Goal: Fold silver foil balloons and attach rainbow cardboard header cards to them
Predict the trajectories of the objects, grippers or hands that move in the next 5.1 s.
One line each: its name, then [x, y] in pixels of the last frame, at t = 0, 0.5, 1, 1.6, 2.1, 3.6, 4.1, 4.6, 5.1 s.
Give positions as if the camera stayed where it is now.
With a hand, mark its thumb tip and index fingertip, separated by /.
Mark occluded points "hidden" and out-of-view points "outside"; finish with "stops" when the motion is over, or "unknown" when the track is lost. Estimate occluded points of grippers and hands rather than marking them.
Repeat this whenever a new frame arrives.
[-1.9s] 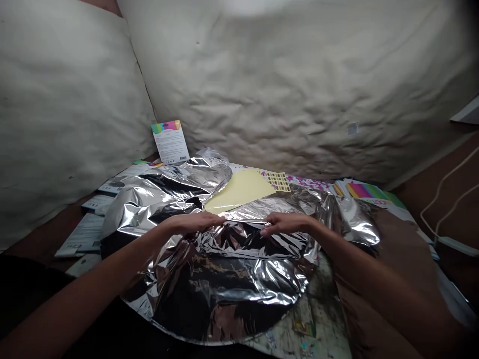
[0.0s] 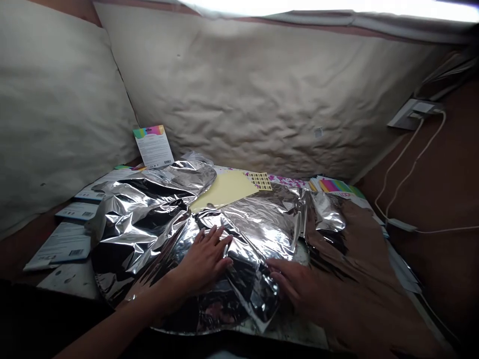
silver foil balloon: [243, 269] [244, 276] [240, 275] [238, 245] [241, 254] [241, 251] [241, 254] [247, 258] [243, 257]
left hand: [229, 258]/[233, 237] [236, 265]/[247, 243] [225, 272]/[233, 270] [222, 256]/[222, 268] [231, 279]/[246, 260] [237, 252]/[232, 244] [231, 230]/[228, 242] [249, 266]/[244, 236] [242, 267]/[244, 237]
right hand: [274, 268]/[265, 259] [279, 312]/[258, 289] [263, 314]/[247, 298] [250, 270]/[252, 267] [252, 265]/[253, 249] [251, 258]/[254, 243] [254, 260]/[266, 234] [256, 259]/[262, 233] [241, 262]/[245, 236]

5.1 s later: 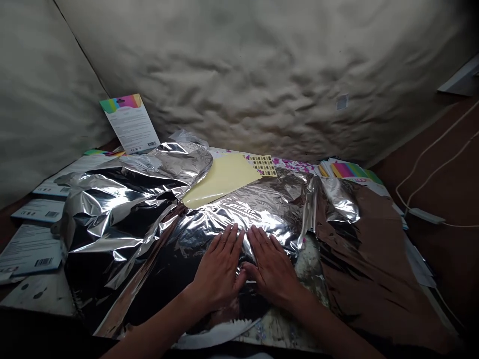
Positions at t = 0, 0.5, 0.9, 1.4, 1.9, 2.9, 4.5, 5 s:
silver foil balloon: [245, 257] [244, 259] [247, 265] [244, 236] [246, 241] [246, 241] hidden [306, 253]
rainbow-topped cardboard sleeve: [353, 173] [353, 173] [353, 173] [360, 169] [320, 149] [232, 193] [237, 231] [237, 234]
left hand: [245, 267]/[247, 233] [235, 276]/[248, 237] [252, 279]/[262, 243] [253, 251]/[258, 222] [193, 181]/[168, 164] [208, 196]/[201, 171] [232, 258]/[239, 202] [234, 267]/[243, 209]
right hand: [244, 262]/[247, 231] [243, 263]/[245, 234] [289, 197]/[294, 181] [336, 156]/[341, 156] [392, 135]/[378, 140] [250, 196]/[248, 190] unknown

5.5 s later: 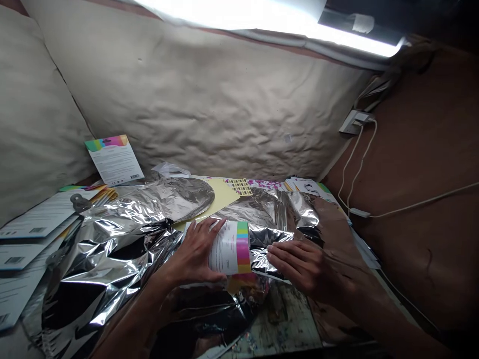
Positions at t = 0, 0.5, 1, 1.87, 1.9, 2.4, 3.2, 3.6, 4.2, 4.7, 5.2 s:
silver foil balloon: [266, 249] [251, 222] hidden hidden hidden hidden hidden hidden hidden hidden hidden
rainbow-topped cardboard sleeve: [223, 248] [216, 231] [215, 232] [222, 231] [221, 233] [226, 285] [241, 307] [235, 312] [227, 319] [226, 318] [218, 303]
left hand: [226, 279]/[226, 221] [220, 253]/[216, 211] [226, 248]/[220, 212] [230, 245]/[189, 203] [228, 243]/[195, 204] [223, 243]/[221, 236] [214, 253]/[221, 253] [218, 256]/[224, 259] [216, 265]/[223, 263] [222, 265]/[225, 249] [227, 255]/[224, 249]
right hand: [282, 265]/[268, 260] [273, 233]/[270, 212] [243, 224]/[234, 224] [237, 214]/[253, 189] [237, 216]/[250, 190] [230, 243]/[231, 237] [236, 247]/[232, 245] [234, 270]/[230, 266] [232, 271]/[232, 269] [232, 273]/[238, 261] [235, 250]/[231, 247]

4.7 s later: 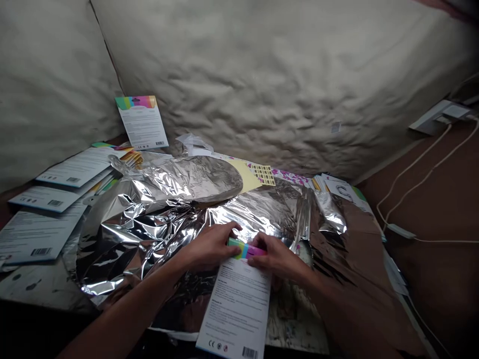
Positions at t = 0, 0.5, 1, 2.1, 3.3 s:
rainbow-topped cardboard sleeve: [237, 301] [232, 286] [228, 281] [229, 271] [233, 230]
left hand: [238, 251]/[243, 235] [246, 242]/[243, 235] [241, 237]/[241, 229] [238, 230]/[237, 220] [231, 200]/[231, 201]
right hand: [248, 260]/[254, 249] [254, 239]/[250, 235] [248, 235]/[238, 221] [242, 228]/[230, 211] [258, 197]/[254, 206]

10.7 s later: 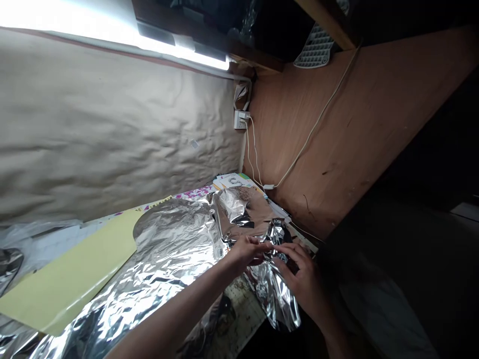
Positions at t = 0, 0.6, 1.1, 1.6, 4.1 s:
silver foil balloon: [269, 269] [282, 265] [225, 288] [158, 314] [175, 346]
left hand: [277, 243]/[266, 251] [254, 218]/[247, 229] unknown
right hand: [276, 256]/[275, 246] [304, 248]/[308, 248] [304, 241]/[311, 223] [166, 326]/[164, 285] [197, 279]/[206, 286]

